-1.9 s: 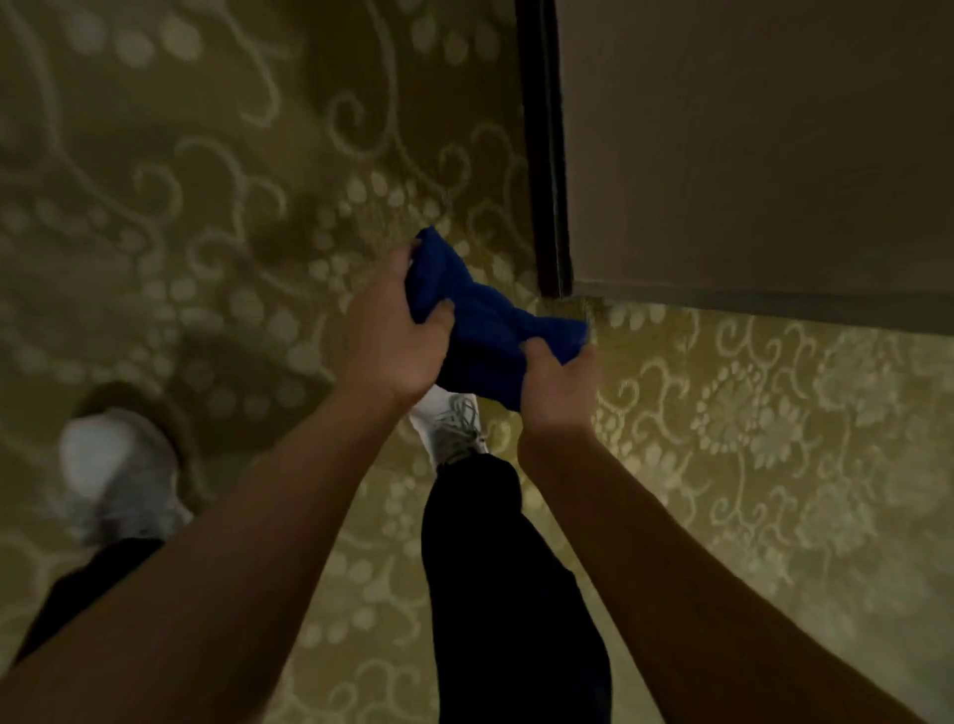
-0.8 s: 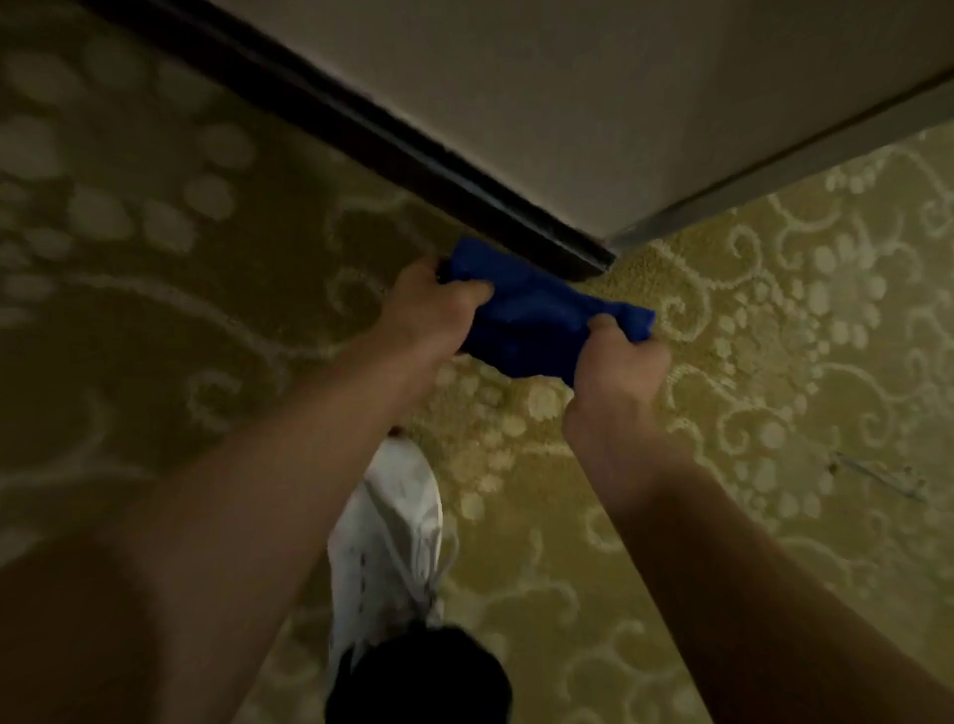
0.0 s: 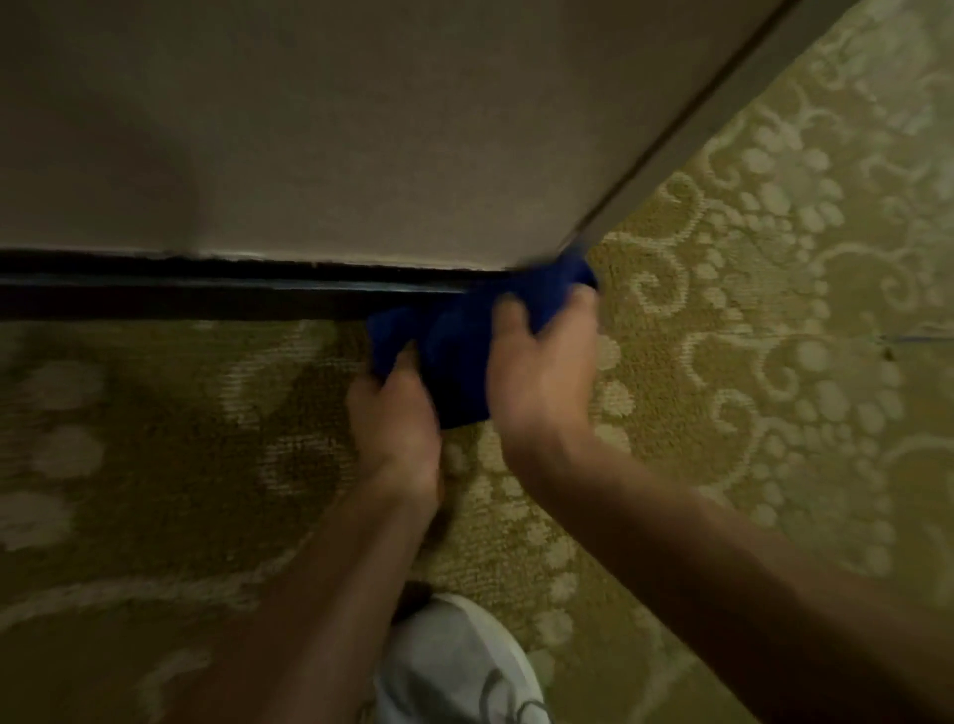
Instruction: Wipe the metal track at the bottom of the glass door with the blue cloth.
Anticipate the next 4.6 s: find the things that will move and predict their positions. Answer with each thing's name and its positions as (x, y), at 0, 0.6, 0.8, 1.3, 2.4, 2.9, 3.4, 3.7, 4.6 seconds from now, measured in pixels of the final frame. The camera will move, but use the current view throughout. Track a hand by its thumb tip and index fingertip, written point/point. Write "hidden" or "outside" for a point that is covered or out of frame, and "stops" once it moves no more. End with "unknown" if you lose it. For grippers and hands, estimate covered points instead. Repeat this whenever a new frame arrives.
blue cloth: (462, 340) (426, 351) (443, 345) (434, 340) (420, 341) (449, 346) (494, 338) (464, 349) (350, 333)
left hand: (409, 350)/(405, 341) (370, 351)/(357, 343) (384, 336)/(370, 340) (382, 322)/(372, 323) (362, 339)/(334, 339) (401, 347)/(384, 327) (456, 317)/(427, 293) (426, 338)/(405, 310) (256, 288)/(241, 272)
right hand: (505, 286)/(521, 281) (486, 295)/(495, 274) (510, 300)/(519, 280) (502, 291)/(508, 273) (483, 292)/(496, 284) (518, 308)/(527, 304) (543, 318)/(534, 313) (526, 327)/(527, 307) (435, 293)/(447, 273)

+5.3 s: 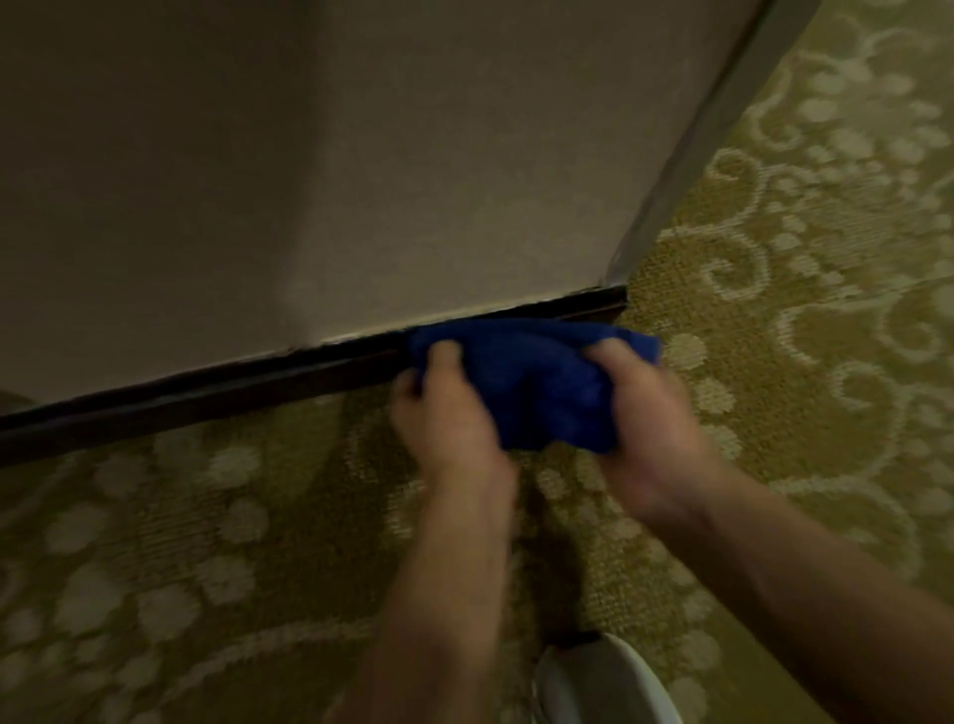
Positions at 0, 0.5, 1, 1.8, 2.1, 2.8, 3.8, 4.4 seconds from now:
blue cloth: (537, 378) (583, 361) (555, 357) (407, 400) (414, 445) (282, 509) (308, 435) (223, 463)
left hand: (452, 347)/(451, 345) (498, 330)/(493, 334) (495, 339)/(482, 335) (341, 406)/(344, 399) (334, 426)/(333, 416) (172, 490)/(221, 487) (260, 443)/(272, 433) (183, 482)/(197, 462)
right hand: (577, 353)/(566, 335) (627, 353)/(630, 333) (591, 319)/(597, 301) (455, 332)/(488, 327) (434, 392)/(429, 394) (316, 473)/(307, 455) (322, 362)/(349, 351) (238, 380)/(261, 375)

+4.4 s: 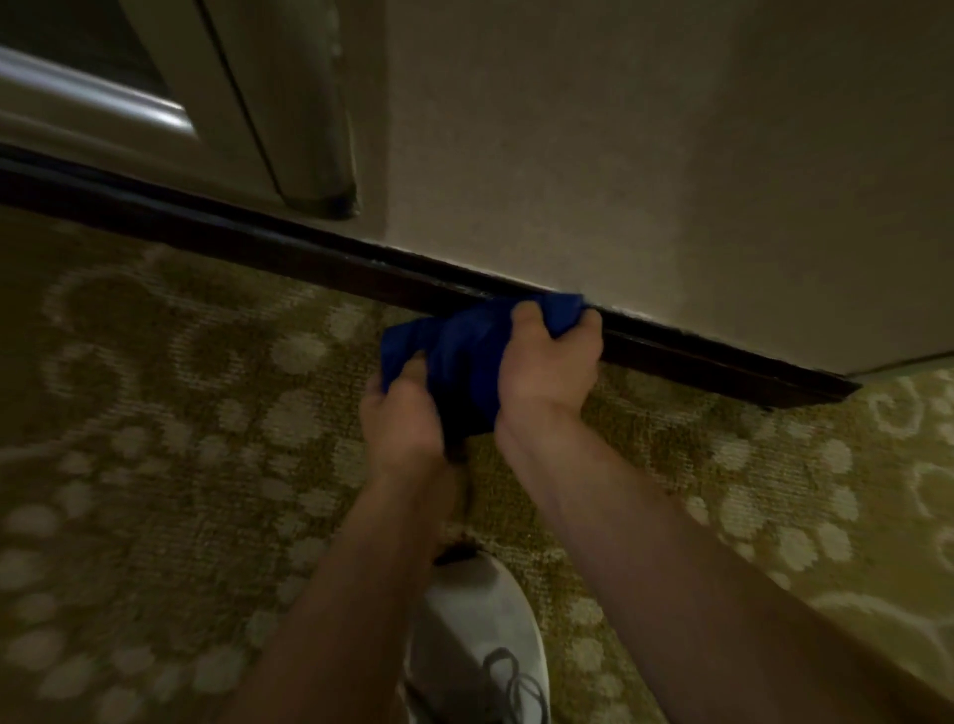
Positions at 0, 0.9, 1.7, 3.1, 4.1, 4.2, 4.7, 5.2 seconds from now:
blue cloth: (467, 361) (564, 359) (504, 338) (659, 402) (631, 389) (566, 380) (447, 361) (293, 411)
left hand: (432, 361)/(423, 346) (498, 299)/(477, 299) (417, 296)/(415, 317) (614, 371)/(599, 353) (562, 344)/(564, 328) (504, 330)/(483, 320) (396, 307)/(406, 295) (226, 314)/(222, 338)
right hand: (529, 302)/(539, 306) (619, 339)/(629, 335) (567, 340)/(574, 334) (726, 388)/(723, 378) (691, 376)/(699, 362) (624, 376)/(631, 362) (494, 352)/(493, 350) (353, 388)/(321, 394)

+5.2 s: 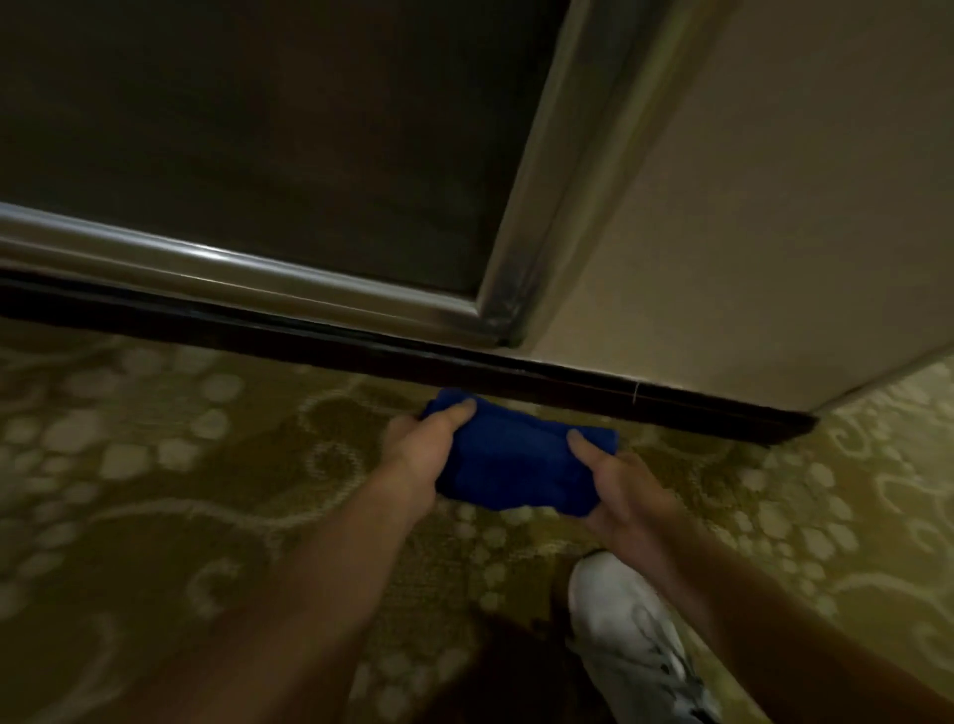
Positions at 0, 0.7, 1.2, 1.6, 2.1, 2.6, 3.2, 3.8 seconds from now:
blue cloth: (517, 455) (460, 416) (452, 402) (433, 386) (423, 388) (401, 380) (382, 387) (444, 396)
left hand: (477, 403)/(446, 423) (416, 401)/(415, 398) (420, 389)/(422, 396) (415, 398)/(414, 406) (405, 382)/(394, 391) (382, 378)/(368, 389) (328, 365)/(329, 383) (395, 357)/(381, 351)
right hand: (560, 434)/(543, 439) (506, 389)/(516, 392) (506, 368)/(514, 370) (455, 363)/(471, 354) (453, 355)/(475, 357) (442, 350)/(462, 362) (427, 365)/(446, 367) (480, 403)/(497, 407)

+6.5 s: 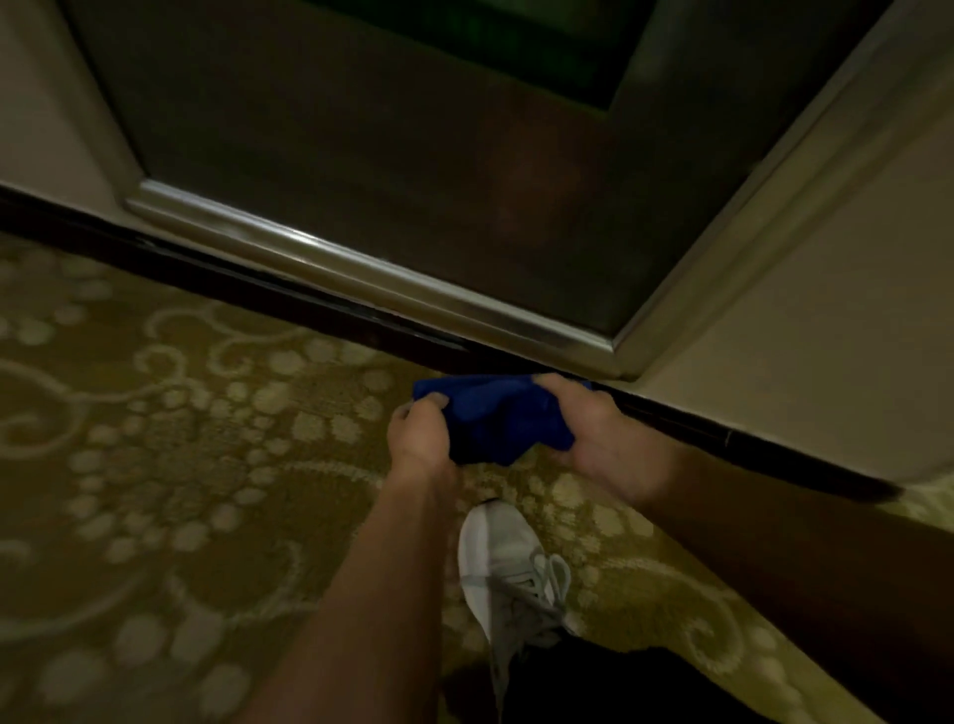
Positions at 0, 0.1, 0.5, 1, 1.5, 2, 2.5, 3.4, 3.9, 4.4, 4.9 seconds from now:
blue cloth: (492, 415) (490, 400) (399, 420) (376, 360) (421, 363) (406, 358) (391, 353) (329, 328) (352, 334) (373, 337) (381, 346)
right hand: (529, 381)/(539, 392) (523, 374)/(530, 379) (425, 412)/(433, 408) (405, 357)/(424, 350) (471, 342)/(481, 342) (447, 341)/(460, 341) (434, 334)/(451, 335) (362, 325)/(383, 331) (387, 334)/(402, 327) (412, 344)/(425, 339) (410, 350)/(424, 348)

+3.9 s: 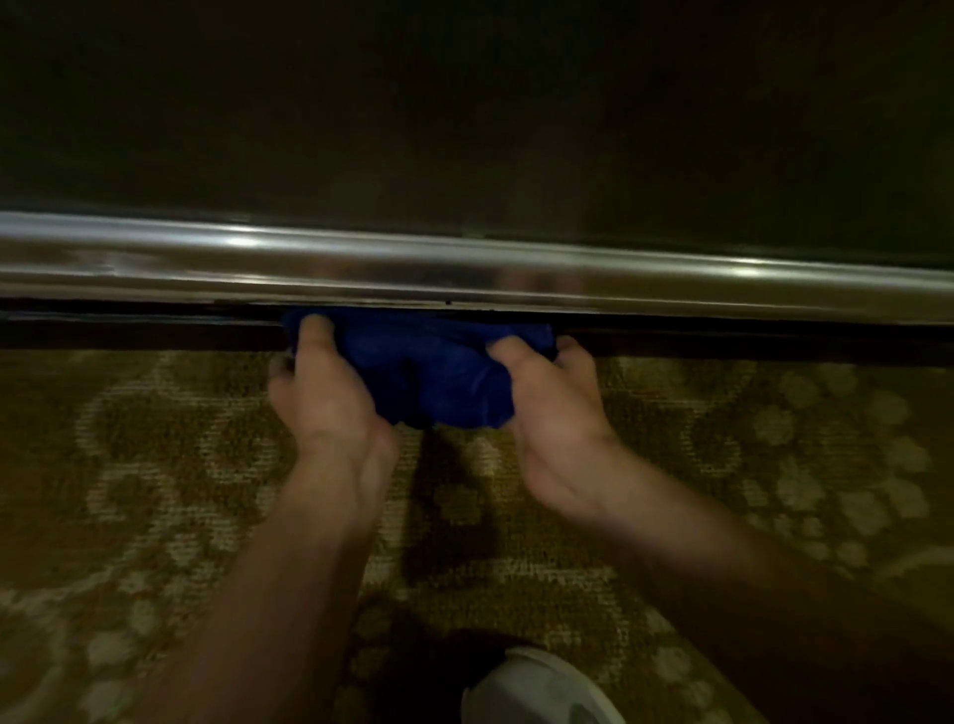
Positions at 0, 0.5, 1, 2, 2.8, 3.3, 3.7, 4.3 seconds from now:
blue cloth: (425, 364) (465, 363) (482, 373) (344, 418) (212, 382) (131, 350) (42, 357) (170, 356)
left hand: (337, 317)/(332, 319) (381, 304)/(373, 309) (405, 331)/(396, 327) (258, 419)/(263, 399) (97, 361)/(93, 364) (8, 302)/outside outside (44, 322)/(27, 326)
right hand: (488, 351)/(509, 332) (533, 354)/(553, 339) (545, 376)/(553, 354) (388, 399)/(380, 397) (248, 374)/(300, 358) (175, 342)/(217, 332) (68, 354)/(131, 330) (218, 338)/(247, 319)

